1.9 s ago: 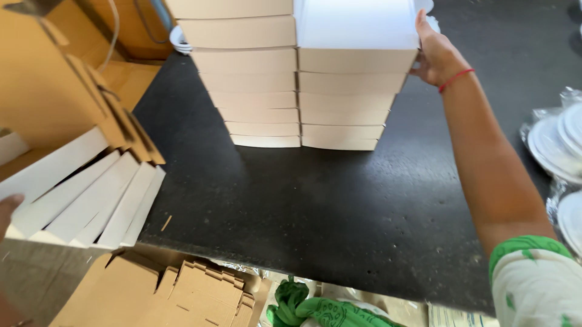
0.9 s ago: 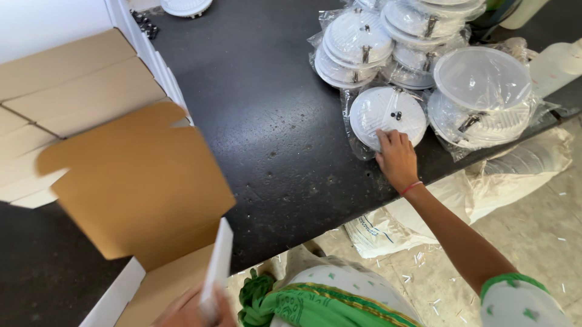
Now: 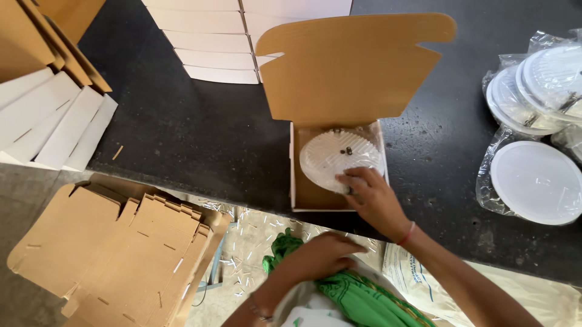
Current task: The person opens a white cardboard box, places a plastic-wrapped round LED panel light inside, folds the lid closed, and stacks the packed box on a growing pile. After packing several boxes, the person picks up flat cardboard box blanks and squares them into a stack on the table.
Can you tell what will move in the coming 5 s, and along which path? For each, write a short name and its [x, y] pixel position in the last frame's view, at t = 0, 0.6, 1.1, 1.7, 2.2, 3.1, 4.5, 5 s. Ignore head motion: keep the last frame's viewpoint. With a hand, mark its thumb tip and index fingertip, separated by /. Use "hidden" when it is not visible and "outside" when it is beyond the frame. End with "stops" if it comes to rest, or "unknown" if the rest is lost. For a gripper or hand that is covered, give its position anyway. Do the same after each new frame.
white cardboard box: [336, 159] [338, 158] [338, 167] [336, 166] [341, 115] [343, 110] [341, 113] [348, 168]
left hand: [354, 266]/[364, 248] [287, 78]/[275, 67] [281, 163]/[294, 156] [296, 211]/[296, 176] [293, 95]/[286, 85] [296, 60]/[293, 60] [288, 88]/[287, 87] [277, 182]/[274, 168]
right hand: [345, 197]/[338, 179] [404, 83]/[415, 74] [401, 169]/[387, 155] [375, 220]/[378, 181] [408, 104]/[411, 83] [417, 90]/[423, 68] [257, 238]/[236, 217] [385, 172]/[374, 173]

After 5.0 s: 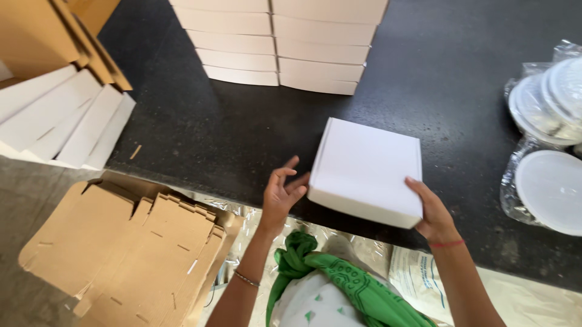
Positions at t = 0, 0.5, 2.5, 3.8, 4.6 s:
white cardboard box: [368, 173] [373, 192] hidden hidden hidden
white cardboard box: [32, 91] [32, 91] hidden [355, 167] [352, 167]
plastic-wrapped round LED light: [552, 191] [552, 191] [561, 192] [352, 172] [352, 172]
left hand: [301, 186]/[297, 171] [310, 159]/[313, 164] unknown
right hand: [408, 178]/[394, 178] [415, 210]/[407, 193] [475, 175]/[500, 160] [420, 131]/[430, 126] [419, 149]/[442, 123]

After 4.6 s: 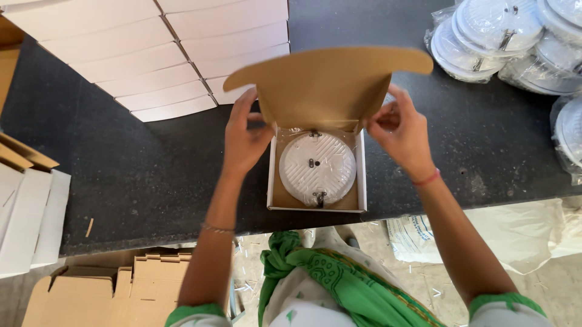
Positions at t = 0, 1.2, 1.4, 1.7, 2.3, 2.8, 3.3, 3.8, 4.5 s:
white cardboard box: [317, 163] [322, 108] [321, 101] [321, 97] [320, 94] [319, 97] [322, 99] [325, 154] [346, 133]
small white cardboard scrap: hidden hidden [263, 116] [263, 116] [263, 116] hidden hidden hidden [256, 129]
left hand: [271, 126]/[258, 94] [274, 108]/[250, 77] [274, 85]/[264, 76] [262, 61]/[260, 65] [268, 57]/[262, 57] [261, 89]/[266, 87] [261, 88]/[267, 85] [250, 188]/[265, 180] [254, 141]/[260, 143]
right hand: [372, 124]/[383, 93] [385, 98]/[391, 74] [385, 74]/[382, 57] [393, 54]/[392, 51] [385, 56]/[385, 39] [358, 101]/[359, 88] [266, 225]/[246, 224] [375, 147]/[359, 153] [399, 137]/[391, 137]

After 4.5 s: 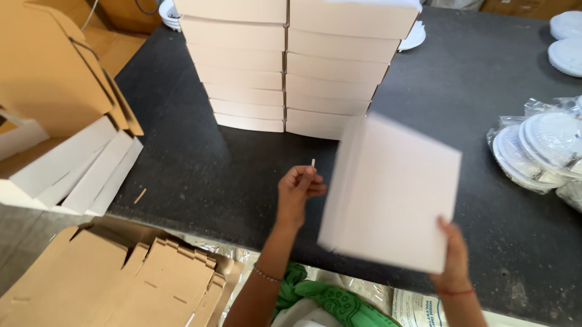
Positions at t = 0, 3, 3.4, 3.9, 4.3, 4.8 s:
white cardboard box: [45, 153] [397, 207] [402, 210] [407, 212] [410, 213] [400, 224]
plastic-wrapped round LED light: hidden outside [403, 214] [402, 218] [402, 218] hidden
left hand: [309, 174]/[314, 178] [414, 242]/[407, 225] [347, 227]/[345, 207] [365, 140]/[356, 120] [379, 161]/[374, 128] [349, 262]/[354, 220]
right hand: [446, 217]/[435, 214] outside [441, 212]/[441, 203] [493, 156]/[513, 147] [475, 184]/[488, 159] [434, 286]/[434, 243]

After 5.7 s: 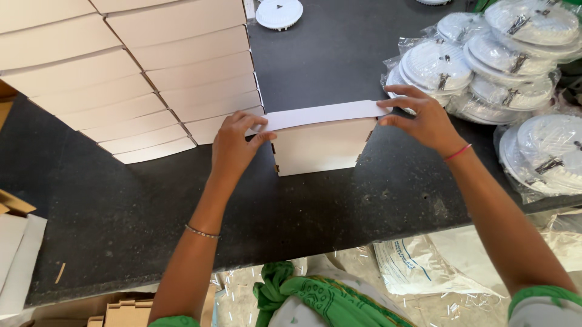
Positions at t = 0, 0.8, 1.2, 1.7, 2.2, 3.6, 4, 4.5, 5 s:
white cardboard box: [323, 136] [323, 130] [320, 129] [323, 136] [325, 137] [338, 196] [334, 154] [306, 99] [290, 91]
small white cardboard scrap: hidden hidden hidden hidden hidden [291, 162] [236, 181] [246, 248] [246, 248]
left hand: [273, 130]/[263, 124] [274, 110]/[268, 104] [278, 135]/[272, 130] [276, 145]/[263, 139] [262, 237]/[261, 235] [290, 165]/[292, 168] [239, 184]/[242, 187] [74, 282]/[21, 280] outside
right hand: [380, 120]/[379, 104] [377, 107]/[375, 87] [373, 115]/[375, 110] [311, 94]/[316, 98] [311, 94]/[319, 101] [378, 206]/[381, 184] [373, 152]/[370, 138] [317, 135]/[317, 107] [304, 123]/[309, 99]

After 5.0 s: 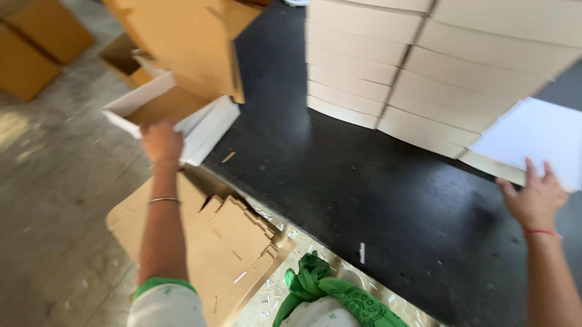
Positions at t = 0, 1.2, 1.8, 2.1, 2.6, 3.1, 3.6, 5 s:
white cardboard box: [532, 145] hidden hidden hidden outside stops
white cardboard box: [164, 109] [514, 269] [545, 274] [545, 274] [545, 274] [543, 274] [508, 279] outside
plastic-wrapped round LED light: hidden outside [565, 310] [528, 278] [528, 270] [528, 270] hidden hidden
left hand: [188, 127]/[174, 119] outside/[540, 305] [439, 253]/[432, 231] [435, 227]/[428, 205] [528, 151]/[516, 121] [515, 203]/[526, 168] [437, 290]/[451, 251] [578, 153]/[561, 153]
right hand: [495, 179]/[526, 159] outside outside/[551, 315] [510, 315]/[518, 288] outside outside outside/[568, 325] outside

